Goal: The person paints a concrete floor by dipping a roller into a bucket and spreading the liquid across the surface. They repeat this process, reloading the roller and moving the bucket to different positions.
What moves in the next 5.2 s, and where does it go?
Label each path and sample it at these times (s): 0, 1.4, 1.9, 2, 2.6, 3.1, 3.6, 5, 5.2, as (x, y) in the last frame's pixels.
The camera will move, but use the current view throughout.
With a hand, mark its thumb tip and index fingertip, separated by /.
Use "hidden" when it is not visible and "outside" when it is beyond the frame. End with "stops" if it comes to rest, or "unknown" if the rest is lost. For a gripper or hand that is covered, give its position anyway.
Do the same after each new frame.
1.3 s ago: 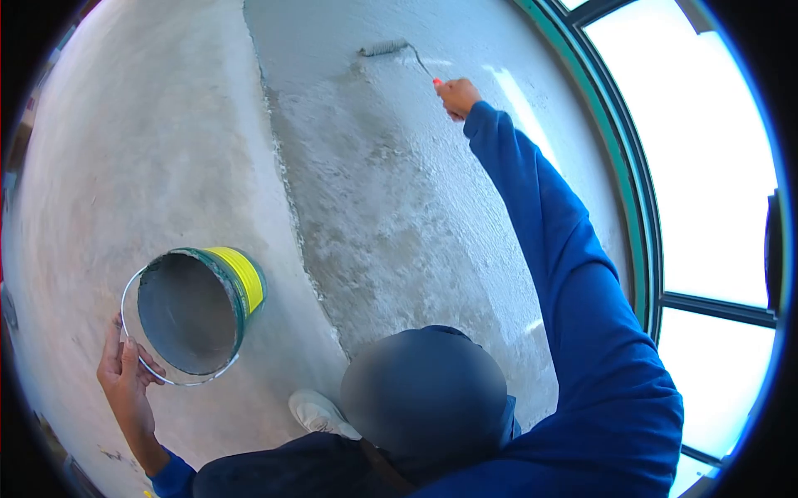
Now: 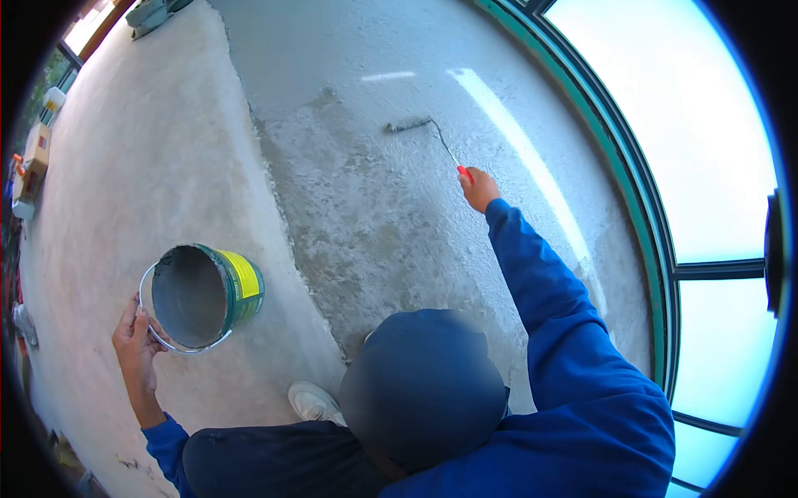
green paint bucket with yellow label: (202, 296) (202, 292) (211, 294) (213, 291) (211, 291) (202, 296) (198, 301) (194, 311) (196, 309)
paint roller with red handle: (436, 131) (372, 83) (502, 252) (517, 282) (499, 240) (351, 59) (170, 304) (205, 307) (209, 315)
left hand: (140, 308)/(139, 293) (141, 308)/(139, 295) (140, 303)/(138, 291) (140, 303)/(136, 290) (143, 306)/(143, 297) (150, 324)/(153, 323) (161, 330)/(163, 332) (165, 332)/(168, 328) (166, 332)/(169, 329)
right hand: (461, 176)/(464, 173) (399, 112)/(406, 113) (527, 314)/(533, 311) (539, 340)/(545, 338) (521, 302)/(527, 303) (407, 127)/(416, 133) (221, 281)/(204, 271) (276, 361)/(276, 338) (277, 353)/(279, 334)

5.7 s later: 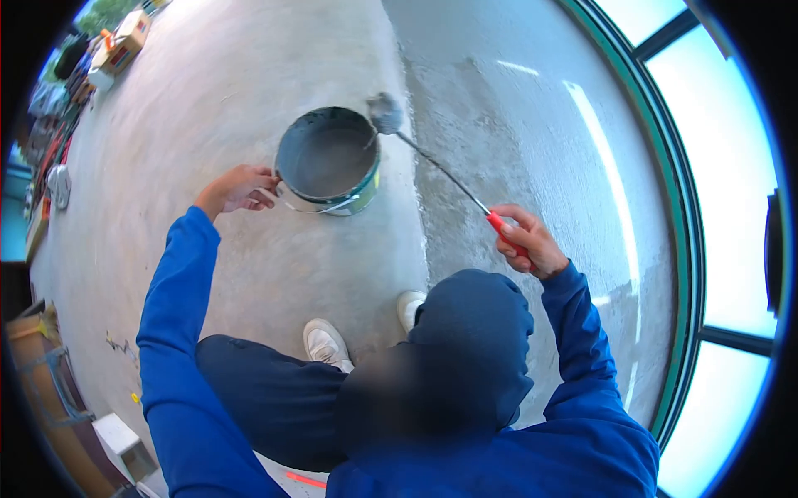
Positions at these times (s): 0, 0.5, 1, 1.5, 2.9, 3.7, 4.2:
green paint bucket with yellow label: (328, 161) (320, 170) (318, 174) (318, 185) (332, 164) stops
paint roller with red handle: (435, 163) (577, 288) (538, 168) (492, 70) (578, 306) (575, 185) (591, 332)
left hand: (276, 181)/(280, 183) (283, 180)/(287, 180) (279, 179)/(286, 183) (287, 177)/(291, 180) stops
right hand: (505, 226)/(492, 216) (579, 345)/(582, 334) (551, 218)/(550, 204) (509, 98)/(507, 91) (580, 374)/(584, 357) (591, 242)/(592, 228) (590, 389)/(596, 378)

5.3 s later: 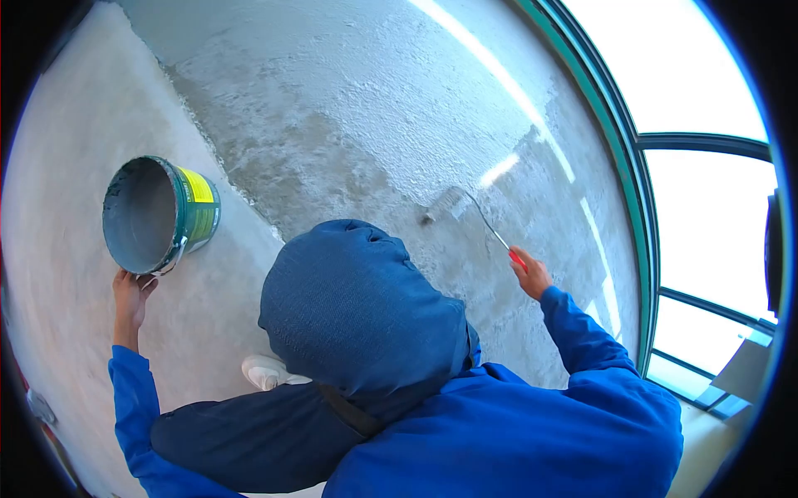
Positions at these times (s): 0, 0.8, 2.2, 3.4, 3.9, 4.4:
paint roller with red handle: (475, 205) (295, 33) (430, 156) outside (251, 11) (397, 112)
left hand: (134, 264)/(141, 258) (115, 267)/(121, 257) (76, 220)/(80, 222) (78, 361)/(82, 364) (61, 354)/(65, 357) (60, 232)/(62, 236)
right hand: (513, 263)/(512, 246) (334, 64)/(324, 53) (488, 210)/(478, 188) (251, 8)/(243, 3) (293, 38)/(283, 29) (453, 176)/(442, 155)

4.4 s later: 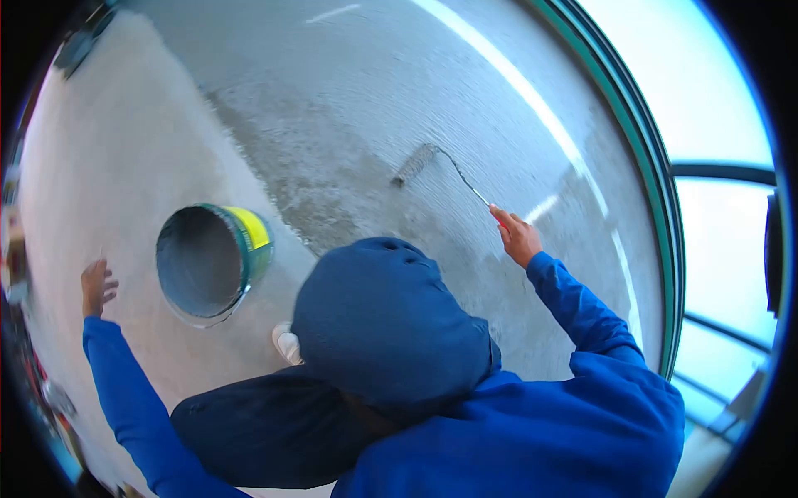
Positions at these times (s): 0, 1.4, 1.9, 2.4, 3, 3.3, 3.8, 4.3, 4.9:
paint roller with red handle: (450, 159) (309, 27) (270, 25) (379, 96) (263, 22) (264, 33) (427, 140) (530, 251) (382, 71)
left hand: (101, 260)/(102, 261) (113, 290)/(118, 293) (118, 290)/(123, 293) (111, 265)/(117, 267) (116, 286)/(121, 288) (117, 287)/(121, 289) (111, 272)/(114, 273) (110, 263)/(113, 265) (155, 254)/(168, 260)
right hand: (501, 226)/(493, 206) (356, 55)/(347, 44) (312, 38)/(302, 32) (441, 142)/(427, 124) (299, 39)/(292, 32) (310, 52)/(300, 45) (484, 202)/(472, 182) (560, 311)/(557, 293) (434, 119)/(425, 104)

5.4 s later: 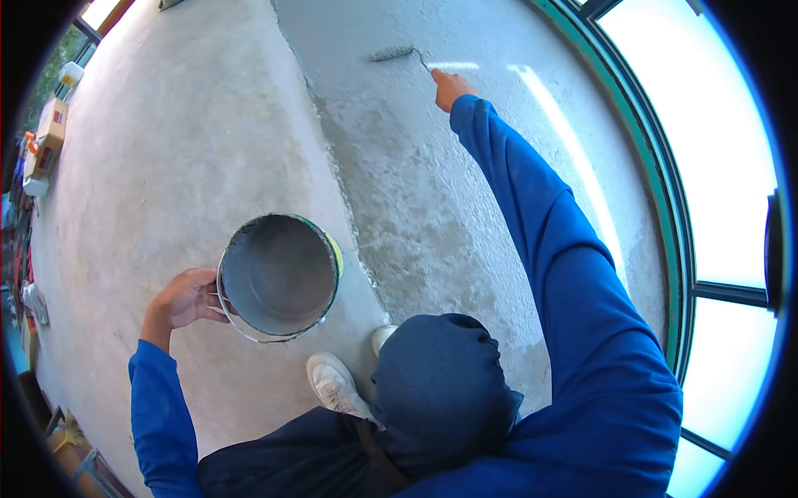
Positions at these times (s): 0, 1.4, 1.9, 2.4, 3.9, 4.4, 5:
green paint bucket with yellow label: (279, 275) (284, 292) (268, 297) (255, 302) (275, 302) (298, 304) (296, 301)
paint roller with red handle: (418, 54) (433, 173) (281, 274) (267, 286) (341, 281) (453, 298) (491, 315)
left hand: (217, 270)/(233, 282) (222, 279)/(230, 284) (215, 293)/(219, 293) (215, 284)/(224, 286) (212, 280)/(225, 285) (216, 276)/(229, 281) (218, 269)/(226, 283)
right hand: (445, 89)/(436, 78) (529, 237)/(525, 215) (351, 238)/(325, 239) (334, 293)/(322, 277) (410, 355)/(398, 351) (484, 371)/(467, 372) (506, 371)/(500, 371)

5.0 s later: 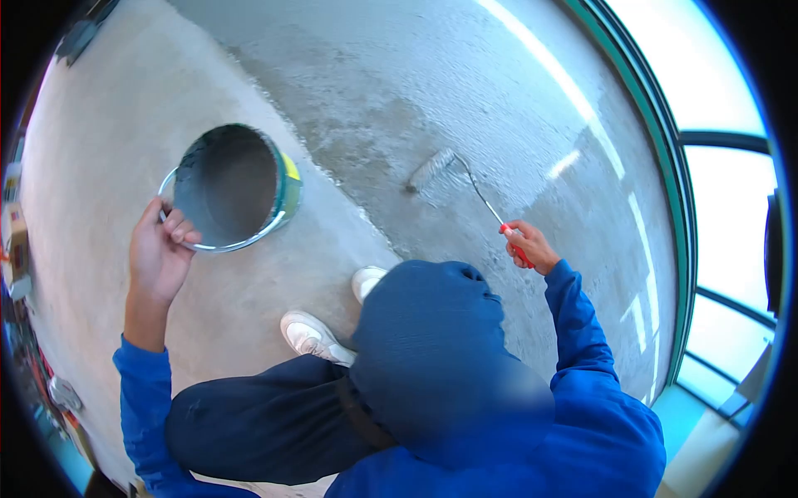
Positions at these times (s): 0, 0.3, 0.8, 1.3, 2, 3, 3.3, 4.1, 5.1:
green paint bucket with yellow label: (234, 187) (214, 185) (188, 175) (208, 186) (245, 187) (214, 183) (202, 173) (219, 179) (246, 186)
paint roller with red handle: (469, 174) (384, 93) (271, 19) (319, 43) (501, 210) (377, 57) (305, 13) (392, 66) (510, 148)
left hand: (159, 195)/(168, 202) (157, 169)/(164, 180) (154, 161)/(164, 175) (159, 167)/(164, 179) (163, 172)/(166, 185) (157, 173)/(162, 188) (154, 165)/(161, 183) (154, 170)/(164, 186) (158, 172)/(167, 185)
right hand: (508, 229)/(503, 234) (436, 139)/(435, 155) (305, 38)/(313, 50) (359, 69)/(369, 84) (534, 269)/(532, 280) (419, 94)/(426, 113) (342, 35)/(352, 49) (443, 104)/(450, 124) (548, 200)/(545, 214)

